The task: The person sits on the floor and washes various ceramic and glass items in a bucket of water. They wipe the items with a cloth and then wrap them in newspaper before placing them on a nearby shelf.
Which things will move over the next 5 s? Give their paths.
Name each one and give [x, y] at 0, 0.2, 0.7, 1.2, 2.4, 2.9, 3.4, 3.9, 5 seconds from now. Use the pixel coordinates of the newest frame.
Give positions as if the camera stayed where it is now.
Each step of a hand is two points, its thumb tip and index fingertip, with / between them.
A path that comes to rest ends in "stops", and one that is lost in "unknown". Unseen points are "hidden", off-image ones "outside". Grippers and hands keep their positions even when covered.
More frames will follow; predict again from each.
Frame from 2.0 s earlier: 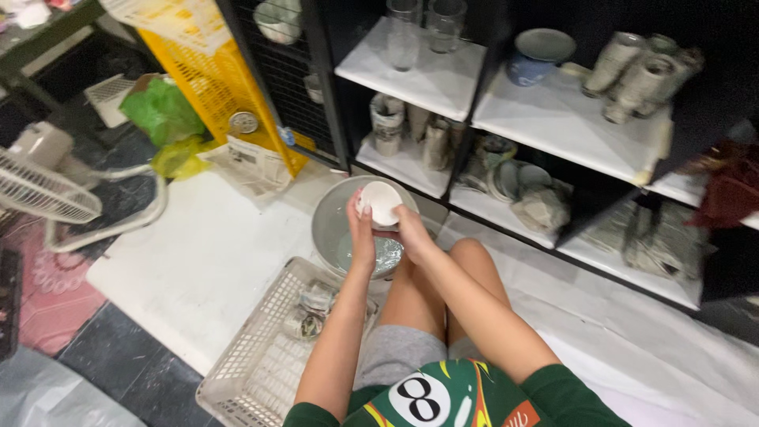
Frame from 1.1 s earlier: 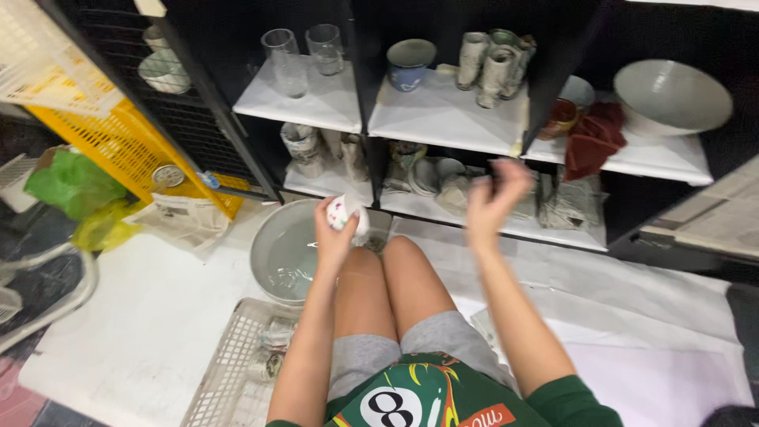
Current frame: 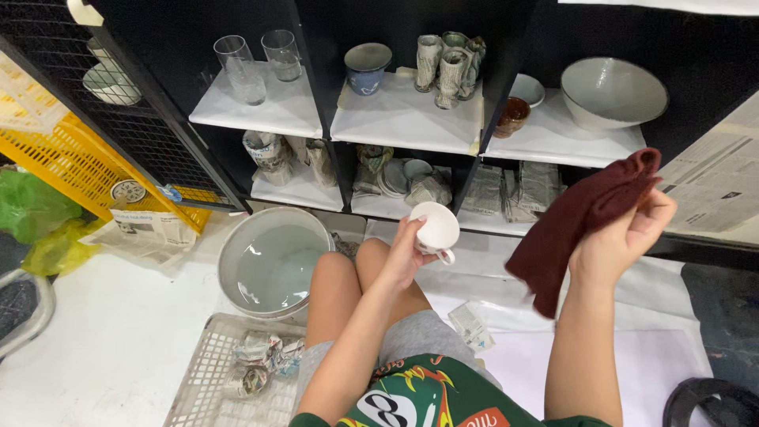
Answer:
white floral teacup: [435, 229] [445, 235] [423, 237] [415, 256] [427, 240] [415, 231] [435, 227] [415, 230] [438, 217]
maroon cloth: [578, 219] [524, 217] [445, 279] [442, 234] [445, 291] [430, 237] [435, 263] [433, 241] [433, 241]
left hand: [420, 219]/[424, 214] [426, 221]/[432, 217] [438, 235]/[425, 214] [423, 217]/[430, 223] [401, 221]/[401, 235] [417, 227]/[415, 225] [419, 207]/[408, 219] [406, 211]/[437, 220] [390, 227]/[387, 205]
right hand: [633, 187]/[638, 190] [570, 200]/[588, 191] [433, 242]/[422, 231] [429, 255]/[418, 243] [460, 233]/[435, 243] [430, 253]/[426, 228] [471, 201]/[432, 203] [439, 234]/[444, 251] [471, 213]/[446, 204]

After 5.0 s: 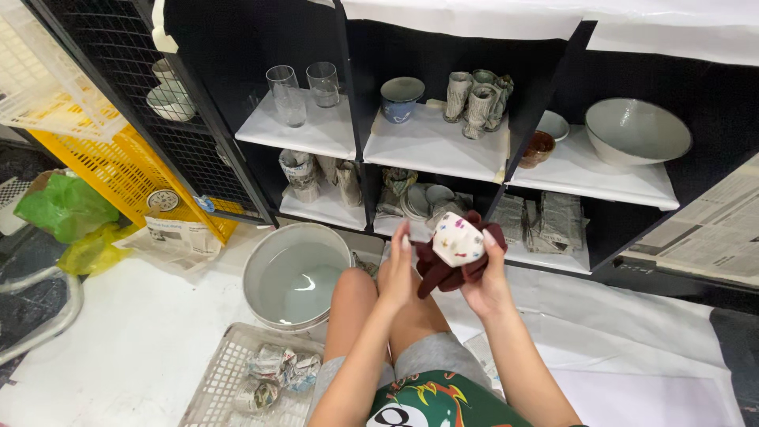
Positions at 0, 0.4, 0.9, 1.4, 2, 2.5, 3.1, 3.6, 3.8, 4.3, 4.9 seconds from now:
white floral teacup: [458, 240] [472, 240] [444, 252] [463, 242] [472, 240] [458, 247] [456, 263] [438, 244] [447, 237] [430, 227] [372, 225]
maroon cloth: [451, 263] [448, 272] [448, 270] [450, 271] [451, 268] [452, 268] [445, 259] [447, 260] [462, 256] [436, 258] [450, 165]
left hand: [412, 246]/[410, 225] [414, 257]/[420, 263] [411, 249]/[426, 248] [405, 270]/[428, 250] [425, 274]/[432, 259] [453, 267]/[439, 244] [430, 242]/[430, 229] [407, 234]/[380, 223] [420, 233]/[407, 228] [395, 223]/[404, 219] [338, 220]/[349, 215]
right hand: [490, 237]/[466, 228] [502, 236]/[478, 226] [451, 274]/[458, 249] [477, 260]/[467, 247] [490, 257]/[462, 245] [460, 262]/[457, 249] [482, 236]/[464, 231] [423, 274]/[437, 245] [437, 266]/[447, 238] [429, 253]/[439, 221] [440, 154]/[454, 136]

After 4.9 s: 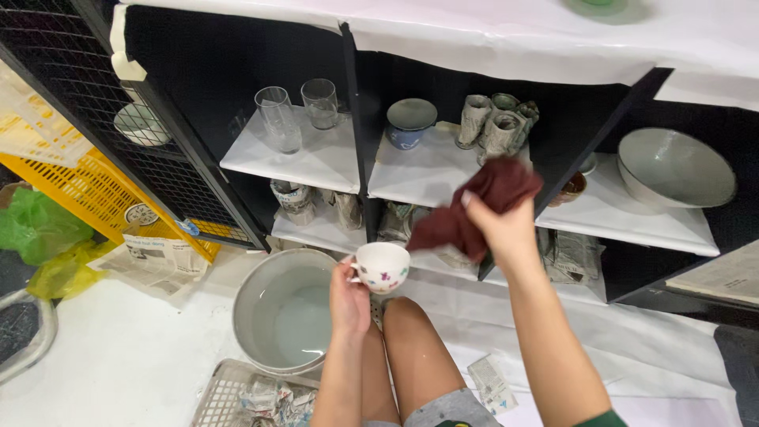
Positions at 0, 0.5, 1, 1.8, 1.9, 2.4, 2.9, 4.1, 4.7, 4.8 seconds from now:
white floral teacup: [382, 267] [394, 273] [446, 308] [394, 331] [385, 336] [383, 341] [390, 355] [392, 345] [394, 355] [391, 359]
maroon cloth: [477, 208] [438, 183] [446, 185] stops
newspaper sheet: [574, 257] [574, 257] [574, 257] [574, 257] [574, 257] [573, 265] [573, 261] [558, 261] [546, 285] [538, 293]
left hand: [343, 262]/[355, 254] [357, 266]/[366, 269] [422, 295]/[418, 305] [378, 332]/[370, 334] [370, 336]/[364, 341] [367, 339]/[359, 345] [375, 348]/[367, 356] [377, 338]/[369, 344] [376, 350]/[368, 342] [377, 350]/[365, 333]
right hand: [469, 200]/[485, 177] [429, 211]/[448, 161] [471, 306]/[452, 311] [539, 279]/[540, 283] [555, 274]/[549, 275] [578, 264]/[577, 267] [576, 263]/[571, 264] [565, 253]/[563, 256] [560, 315]/[555, 296] [543, 314]/[537, 295]

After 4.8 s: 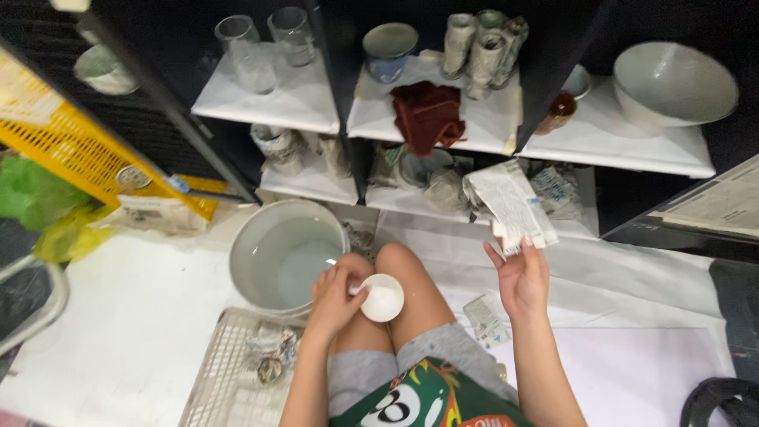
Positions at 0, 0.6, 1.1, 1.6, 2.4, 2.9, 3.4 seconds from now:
newspaper sheet: [510, 208] [397, 239] [340, 232] [354, 244] [362, 306] [325, 277] [297, 290]
left hand: [367, 291]/[355, 276] [369, 279]/[348, 237] [360, 269]/[344, 246] [365, 280]/[359, 262] [341, 275]/[323, 248] [302, 283]/[296, 271] [305, 303]/[293, 294]
right hand: [526, 241]/[521, 224] [438, 251]/[428, 240] [400, 276]/[396, 240] [408, 257]/[401, 248] [410, 247]/[409, 243] [397, 290]/[393, 266] [388, 284]/[386, 264]

